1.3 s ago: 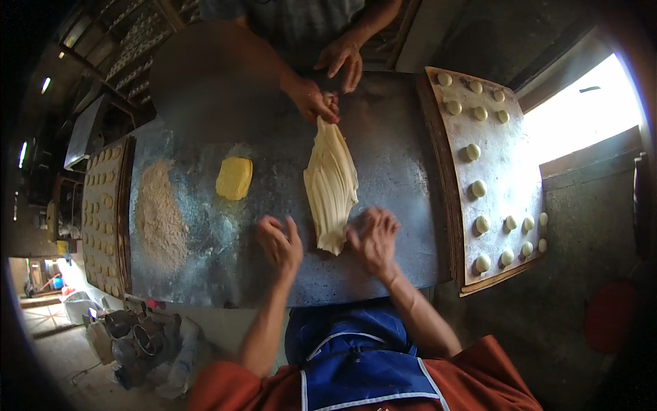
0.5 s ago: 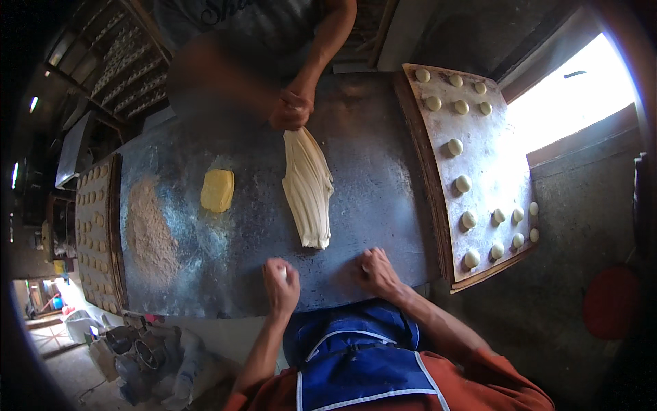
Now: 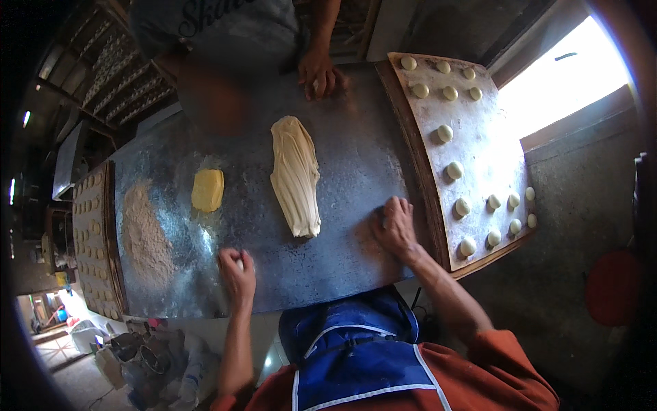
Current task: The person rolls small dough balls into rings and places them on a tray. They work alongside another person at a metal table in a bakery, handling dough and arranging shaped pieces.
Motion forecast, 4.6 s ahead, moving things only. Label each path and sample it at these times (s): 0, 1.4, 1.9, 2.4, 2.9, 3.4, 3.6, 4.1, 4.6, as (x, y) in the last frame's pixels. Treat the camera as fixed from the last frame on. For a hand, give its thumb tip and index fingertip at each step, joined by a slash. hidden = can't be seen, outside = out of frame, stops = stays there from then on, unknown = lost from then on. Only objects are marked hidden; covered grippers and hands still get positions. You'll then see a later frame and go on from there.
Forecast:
small dough ball: (239, 264) (263, 262) (286, 271) (247, 260) (356, 212) (474, 141) stops
small dough ball: (384, 221) (379, 244) (386, 245) (393, 246) (401, 247) (485, 168) stops
left hand: (256, 257)/(246, 256) (263, 240)/(243, 235) (285, 255)/(276, 255) (254, 254)/(246, 255) (347, 231)/(371, 219) (469, 203)/(470, 172) (311, 223)/(305, 209) (288, 274)/(268, 222) (316, 220)/(302, 209)
right hand: (375, 226)/(385, 219) (368, 244)/(380, 230) (355, 258)/(364, 245) (378, 230)/(384, 227) (407, 251)/(410, 238) (498, 186)/(481, 164) (445, 193)/(411, 165) (290, 235)/(268, 209) (341, 227)/(328, 233)

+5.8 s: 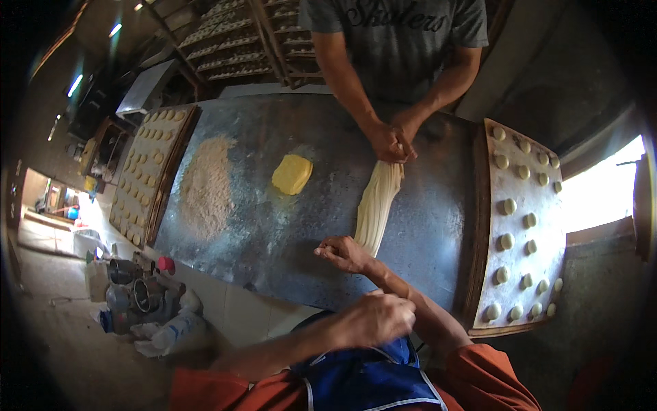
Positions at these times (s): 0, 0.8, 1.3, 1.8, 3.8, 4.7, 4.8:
small dough ball: (409, 313) (310, 231) (322, 272) hidden (551, 206) stops
small dough ball: (320, 251) (410, 251) (417, 293) hidden (549, 238) stops
small dough ball: hidden hidden hidden hidden hidden (311, 277) (313, 259)
left hand: (394, 311)/(387, 310) (324, 235)/(313, 232) (331, 263)/(323, 260) (321, 254)/(314, 250) (387, 231)/(392, 244) (313, 270)/(312, 263) (316, 243)/(309, 234)
right hand: (320, 256)/(322, 252) (396, 257)/(414, 250) (407, 284)/(418, 274) (426, 271)/(434, 263) (379, 283)/(387, 288) (398, 282)/(408, 270) (401, 265)/(419, 250)

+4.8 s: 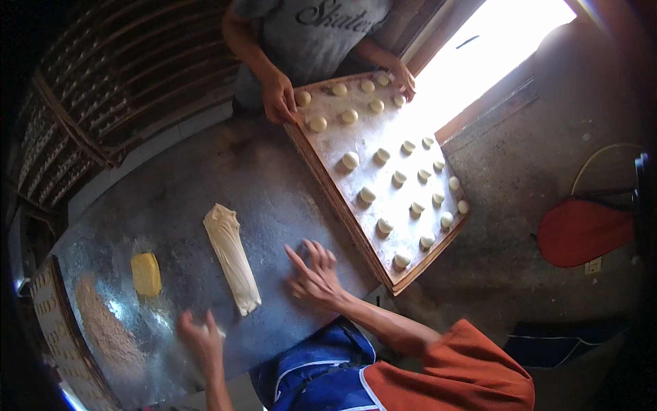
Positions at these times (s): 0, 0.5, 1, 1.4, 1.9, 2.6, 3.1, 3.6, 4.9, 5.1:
small dough ball: (217, 333) (235, 333) (201, 345) (198, 345) (318, 285) (392, 236) stops
small dough ball: (304, 298) (282, 317) (310, 283) (291, 280) (350, 299) (406, 271) stops
small dough ball: hidden hidden hidden hidden hidden hidden hidden hidden (216, 332) (245, 339)
small dough ball: hidden hidden hidden hidden hidden hidden hidden (226, 296) (321, 281) (306, 309)
left hand: (207, 318)/(196, 315) (238, 325)/(227, 328) (214, 333)/(205, 335) (206, 339)/(195, 339) (313, 304)/(334, 287) (252, 296)/(232, 288) (250, 280)/(263, 289) (263, 282)/(270, 289) (221, 323)/(213, 325) (241, 329)/(233, 330)
right hand: (287, 289)/(293, 267) (281, 314)/(289, 301) (296, 289)/(303, 275) (292, 288)/(299, 279) (350, 306)/(351, 287) (337, 309)/(336, 286) (260, 297)/(271, 299) (227, 309)/(203, 282) (303, 287)/(310, 274) (298, 304)/(300, 290)

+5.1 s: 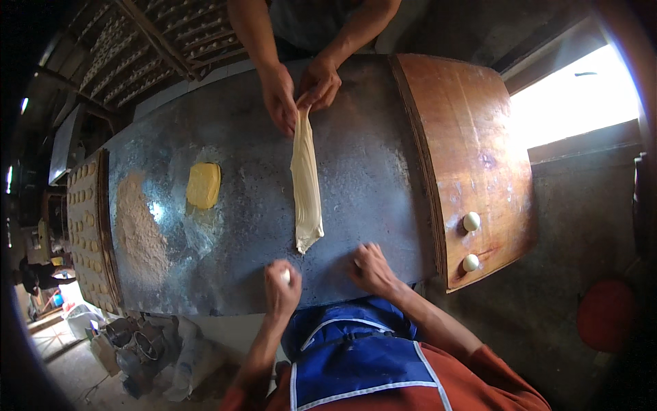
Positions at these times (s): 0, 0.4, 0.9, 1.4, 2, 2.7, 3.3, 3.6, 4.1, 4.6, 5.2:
long strip of dough: (306, 185) (306, 185) (306, 185) (306, 185) (305, 168) (315, 190) (306, 213) stops
small dough ball: (285, 275) (259, 279) (308, 246) (470, 221) stops
small dough ball: (358, 264) (392, 254) (390, 262) (469, 262) stops
small dough ball: hidden hidden hidden hidden hidden hidden (386, 292) (290, 286) (258, 255) (283, 266) (262, 257)
small dough ball: hidden hidden hidden hidden hidden (352, 283) (265, 210) (349, 264) (367, 235) (352, 265) (374, 261)
left hand: (286, 265)/(279, 262) (260, 269)/(251, 268) (320, 263)/(334, 256) (483, 242)/(512, 218) (312, 207)/(306, 198) (322, 167)/(329, 180) (366, 296)/(357, 295) (286, 285)/(278, 273) (267, 246)/(253, 243) (288, 255)/(277, 255) (272, 254)/(264, 253)
right hand: (354, 257)/(362, 243) (377, 247)/(386, 238) (392, 266)/(394, 254) (485, 265)/(516, 261) (320, 190)/(310, 202) (332, 284)/(323, 272) (263, 212)/(265, 206) (344, 257)/(342, 246) (355, 247)/(364, 231) (350, 256)/(359, 240) (355, 243)/(365, 235)

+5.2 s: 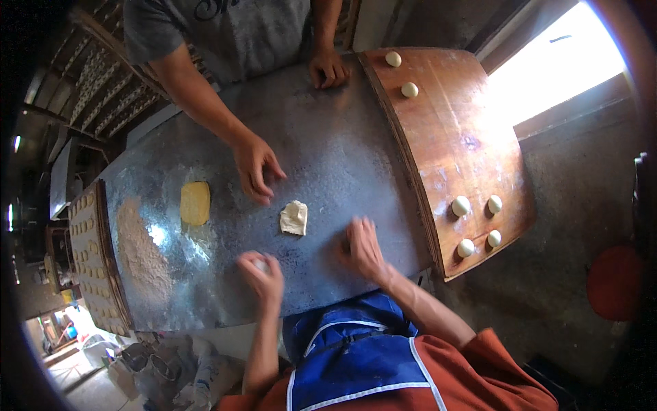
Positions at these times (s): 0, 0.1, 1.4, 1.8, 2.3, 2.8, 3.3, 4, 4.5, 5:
small dough ball: (261, 266) (266, 286) (464, 207) (464, 207) (464, 207) hidden hidden hidden hidden hidden
small dough ball: (371, 259) (374, 258) (468, 249) (468, 249) (468, 249) hidden hidden hidden hidden hidden
left hand: (269, 261)/(260, 261) (265, 273)/(257, 273) (484, 272)/(493, 254) (290, 325)/(304, 303) (215, 399)/(191, 391) (201, 382)/(200, 377) (97, 280)/(103, 262) (110, 310)/(99, 296) (105, 291)/(92, 278) (87, 281)/(78, 273)
right hand: (349, 242)/(357, 233) (365, 248)/(372, 240) (506, 243)/(489, 219) (329, 354)/(290, 315) (192, 386)/(200, 382) (144, 228)/(142, 198) (94, 274)/(100, 249) (141, 242)/(145, 220) (136, 244)/(140, 224) (90, 294)/(94, 288)

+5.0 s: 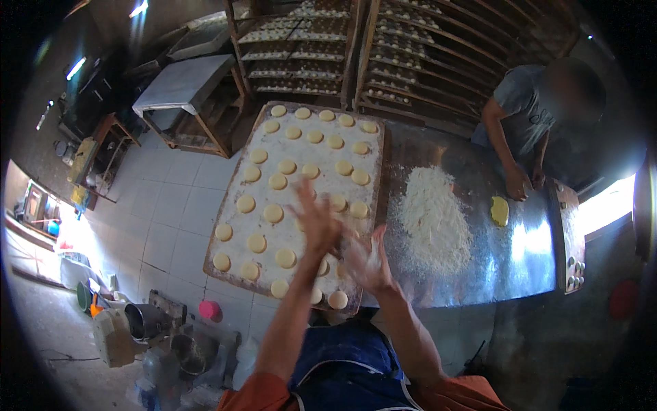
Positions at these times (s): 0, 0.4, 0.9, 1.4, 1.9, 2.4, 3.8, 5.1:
flat round dough piece: (315, 295) (315, 295) (315, 295) (327, 294) (438, 244) (433, 242) stops
flat round dough piece: (338, 300) (338, 300) (338, 300) (355, 298) (460, 243) (464, 246) (399, 272) (347, 293)
left hand: (323, 206)/(304, 184) (210, 245)/(208, 240) (215, 248)/(210, 237) (331, 296)/(325, 287) (442, 246)/(439, 236) (445, 251)/(442, 246) (382, 255)/(386, 263) (331, 271)/(321, 265)
right hand: (378, 227)/(339, 223) (373, 227)/(387, 215) (367, 225)/(378, 207) (344, 303)/(344, 289) (449, 243)/(453, 237) (446, 256)/(450, 242) (404, 261)/(397, 257) (351, 268)/(348, 255)

